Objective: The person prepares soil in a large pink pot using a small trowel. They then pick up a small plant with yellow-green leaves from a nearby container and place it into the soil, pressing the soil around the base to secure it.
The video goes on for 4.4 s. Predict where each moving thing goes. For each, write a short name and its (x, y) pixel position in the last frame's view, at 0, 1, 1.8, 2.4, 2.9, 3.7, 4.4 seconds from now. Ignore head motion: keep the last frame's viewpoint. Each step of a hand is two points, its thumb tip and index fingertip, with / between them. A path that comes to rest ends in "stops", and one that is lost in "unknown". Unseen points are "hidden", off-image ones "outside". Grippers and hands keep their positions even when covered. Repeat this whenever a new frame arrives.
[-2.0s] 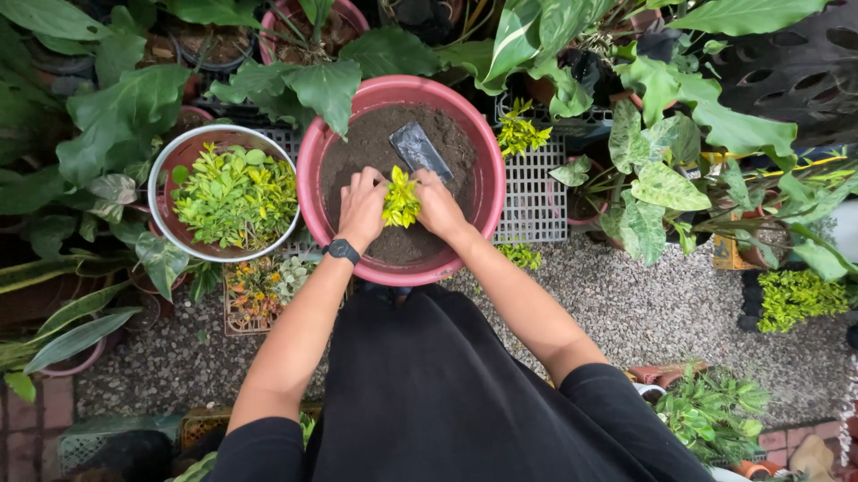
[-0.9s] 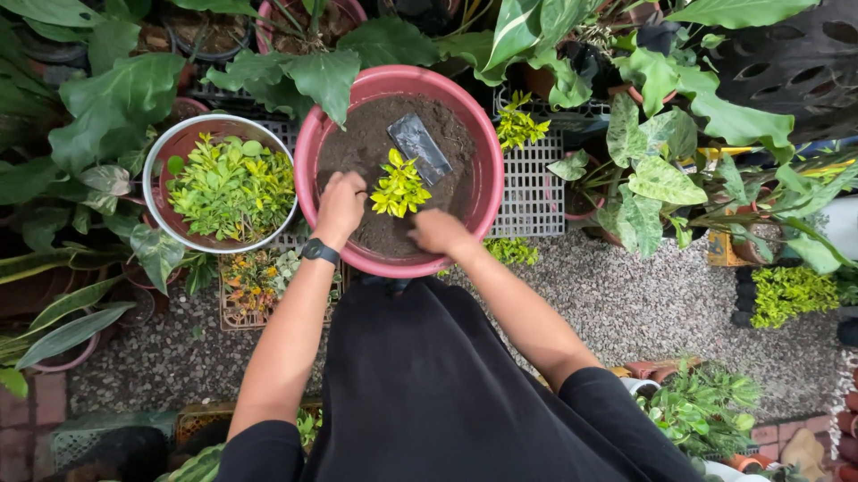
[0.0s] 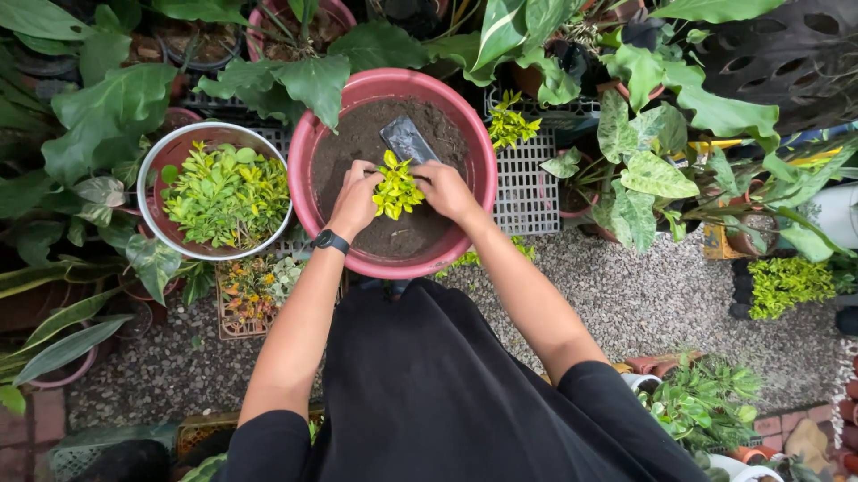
left hand: (370, 198)/(384, 180) (376, 185)/(379, 181) (371, 183)/(367, 179) (366, 205)/(374, 180) (389, 207)/(390, 180) (396, 213)/(392, 185) (363, 204)/(369, 186)
right hand: (418, 183)/(411, 174) (418, 188)/(412, 179) (411, 175)/(413, 170) (395, 256)/(386, 246) (402, 257)/(410, 239) (401, 179)/(388, 172) (410, 207)/(410, 189)

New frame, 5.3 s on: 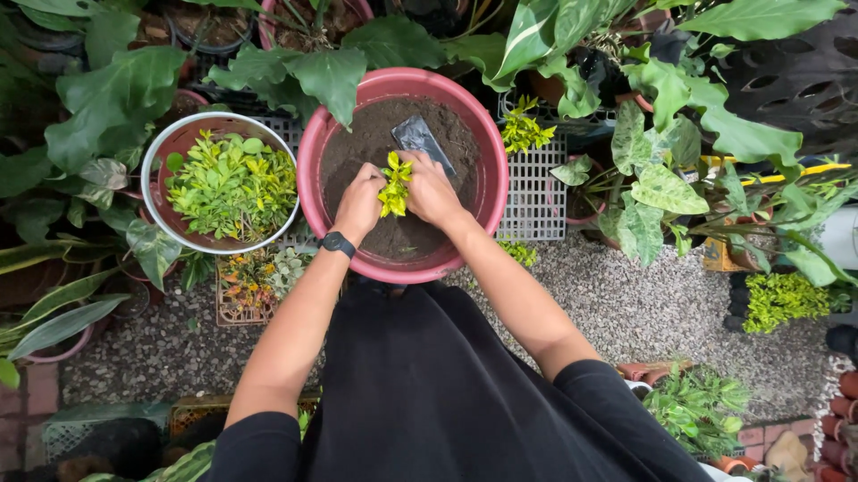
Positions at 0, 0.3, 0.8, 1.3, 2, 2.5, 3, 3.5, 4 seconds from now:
yellow-green seedling in a black nursery bag: (394, 189) (396, 188) (402, 188) (401, 188) (399, 188) (411, 187) (405, 176) (407, 161) (422, 166)
left hand: (375, 195)/(386, 186) (374, 197)/(386, 188) (368, 196)/(381, 181) (372, 193)/(392, 178) (366, 195)/(373, 184) (404, 228)/(389, 162) (425, 209)/(396, 159) (430, 199)/(404, 149) (443, 195)/(412, 141)
right hand: (404, 192)/(394, 169) (409, 192)/(397, 168) (428, 202)/(429, 193) (425, 189)/(413, 180) (423, 196)/(424, 189) (427, 192)/(424, 185) (440, 158)/(433, 163) (466, 146)/(428, 136) (433, 167)/(415, 156)

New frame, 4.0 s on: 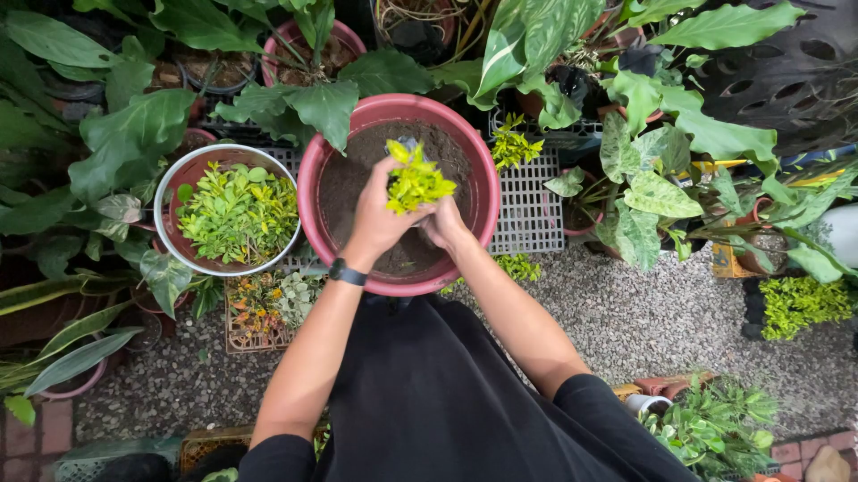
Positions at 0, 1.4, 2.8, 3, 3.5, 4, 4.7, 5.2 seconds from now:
yellow-green seedling in a black nursery bag: (416, 183) (398, 181) (407, 187) (414, 177) (410, 184) (415, 183) (508, 200) (547, 191)
left hand: (434, 208)/(403, 160) (364, 165)/(398, 155) (351, 154)/(387, 140) (325, 143)/(363, 119) (374, 172)/(406, 166) (381, 181)/(394, 168) (479, 182)/(499, 183) (508, 191)/(515, 189)
right hand: (427, 185)/(410, 175) (458, 155)/(415, 146) (424, 167)/(402, 163) (435, 161)/(409, 158) (446, 156)/(412, 155) (450, 197)/(443, 202) (527, 209)/(522, 195) (567, 192)/(563, 182)

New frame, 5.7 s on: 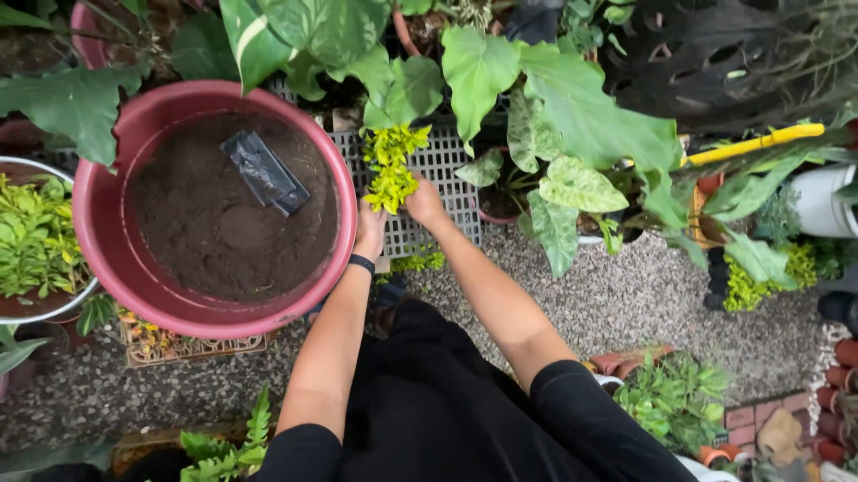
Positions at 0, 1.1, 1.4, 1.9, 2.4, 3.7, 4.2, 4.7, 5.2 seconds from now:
yellow-green seedling in a black nursery bag: (390, 189) (367, 199) stops
empty black plastic nursery bag: (265, 173) (265, 173) (264, 176) (230, 217) (227, 222) (224, 214) (214, 201) (227, 212) (233, 206)
left hand: (364, 196)/(375, 187) (315, 252)/(329, 246) (216, 249)/(225, 240) (200, 250)/(192, 211) (161, 236)/(159, 233) (204, 254)/(179, 232) (183, 215)/(192, 194) (207, 226)/(220, 211) (205, 223)/(223, 208)
right hand: (401, 193)/(402, 176) (280, 199)/(276, 189) (266, 222)/(250, 204) (188, 223)/(213, 233) (197, 215)/(238, 228) (203, 203)/(219, 216) (152, 221)/(174, 217) (186, 232)/(178, 222) (164, 222)/(182, 217)

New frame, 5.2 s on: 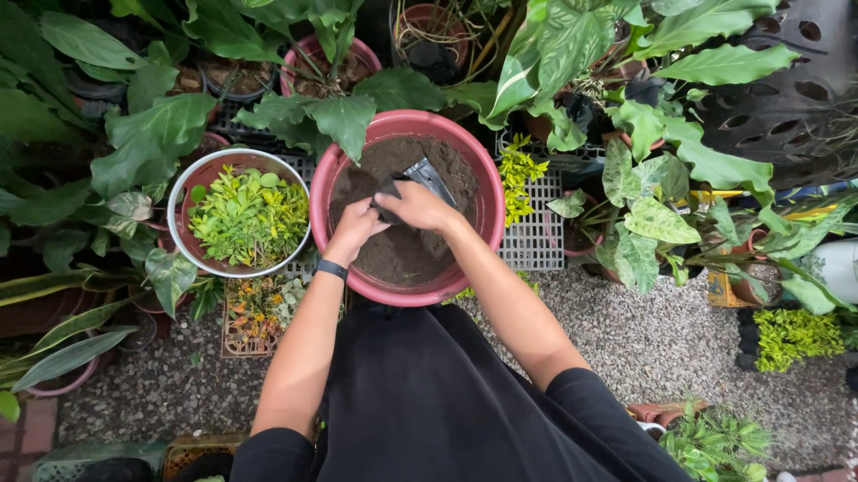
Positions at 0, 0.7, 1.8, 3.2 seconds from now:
left hand: (377, 210)/(390, 200) (366, 192)/(375, 189) (364, 211)/(373, 196) (374, 220)/(382, 197)
right hand: (380, 199)/(383, 199) (387, 244)/(388, 235) (381, 220)/(387, 224) (404, 169)/(392, 159)

